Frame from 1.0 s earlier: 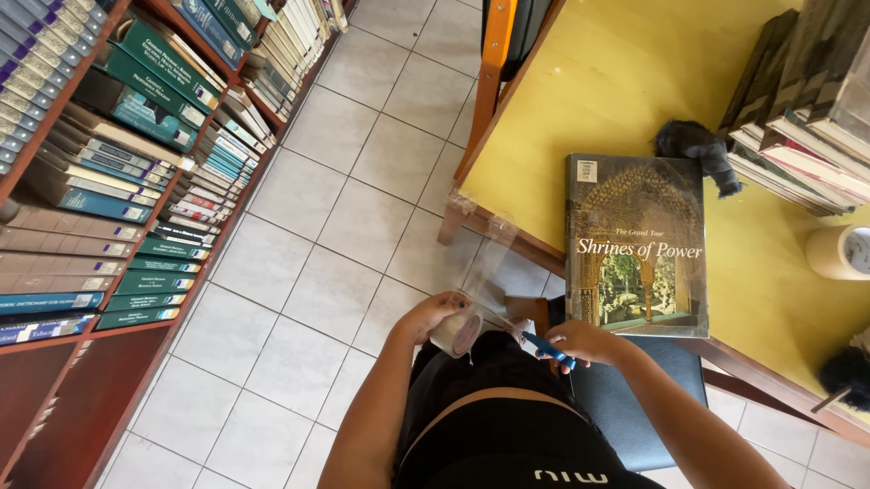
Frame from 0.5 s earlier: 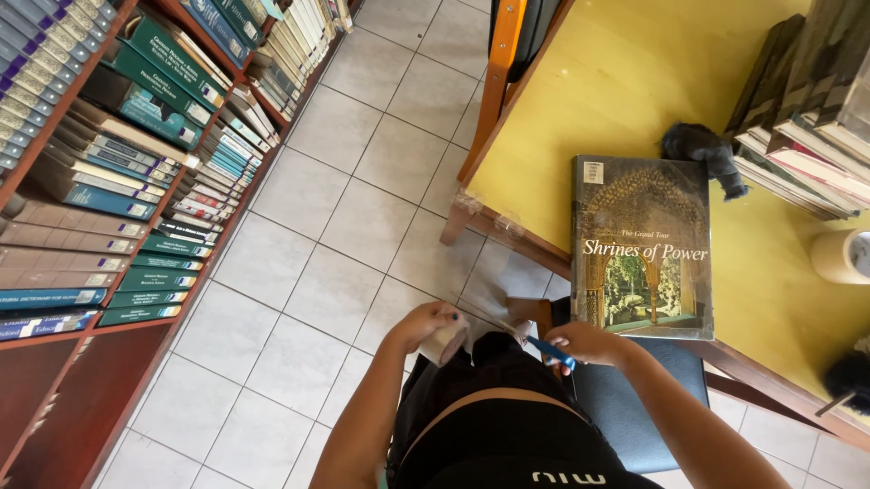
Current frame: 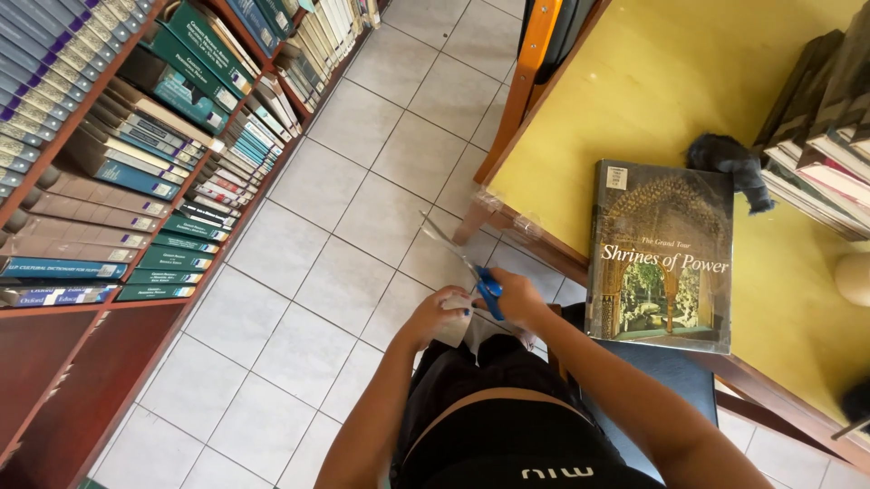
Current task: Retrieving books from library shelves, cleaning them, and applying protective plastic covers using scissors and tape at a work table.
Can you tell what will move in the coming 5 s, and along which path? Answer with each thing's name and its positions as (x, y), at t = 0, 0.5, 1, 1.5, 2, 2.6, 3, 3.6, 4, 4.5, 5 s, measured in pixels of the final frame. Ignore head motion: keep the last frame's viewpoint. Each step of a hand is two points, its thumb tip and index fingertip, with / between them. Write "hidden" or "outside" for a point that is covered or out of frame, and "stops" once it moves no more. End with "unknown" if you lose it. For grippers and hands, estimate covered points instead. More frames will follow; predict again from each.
blue-handled scissors: (470, 269) (473, 234) (481, 173) (526, 162) (697, 259) (709, 284) (707, 299) (667, 276) (639, 245) (631, 267) (610, 317)
roll of clear tape: (453, 323) (462, 277) (466, 239) (471, 225) (466, 231) stops
left hand: (472, 310)/(470, 298) (467, 284)/(455, 268) (473, 228)/(460, 224) (473, 225)/(455, 210) (509, 246)/(510, 228) (508, 235)/(507, 226) (502, 236)/(503, 228) (512, 233)/(516, 234) (510, 235)/(514, 233) (511, 264)/(509, 237) (495, 277)/(496, 269)
right hand: (473, 305)/(485, 277) (476, 256)/(487, 249) (490, 202)/(500, 198) (544, 187)/(553, 184) (659, 283)/(677, 278) (675, 310)/(688, 304) (675, 321)/(687, 315) (652, 298)/(653, 284) (626, 276)/(625, 263) (624, 297)/(623, 289) (625, 362)/(604, 327)

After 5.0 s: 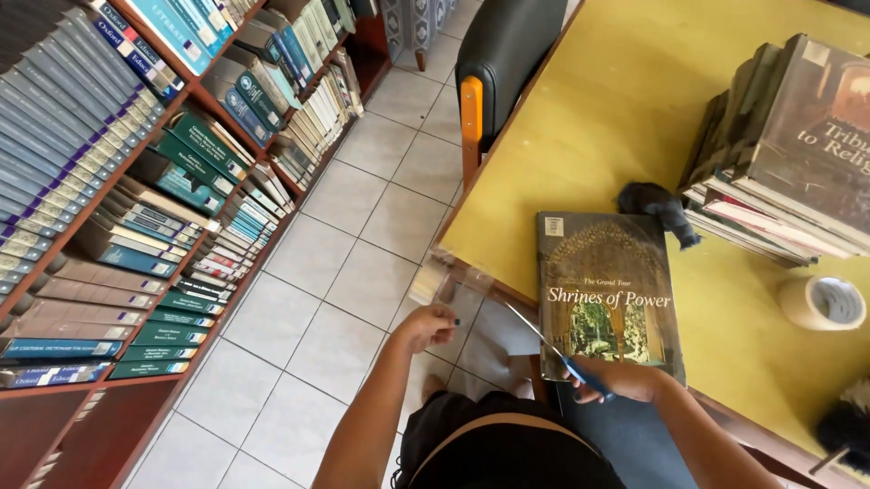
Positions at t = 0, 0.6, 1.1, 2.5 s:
blue-handled scissors: (560, 356) (523, 370) (515, 368) (736, 333)
strip of clear tape: (466, 302) (465, 311) (464, 311) (542, 285)
left hand: (453, 326)/(455, 318) (454, 343)/(444, 324) (452, 344)/(431, 328) (535, 299)/(532, 288)
right hand: (577, 400)/(559, 367) (539, 389)/(547, 399) (523, 384)/(530, 392) (687, 362)/(707, 328)

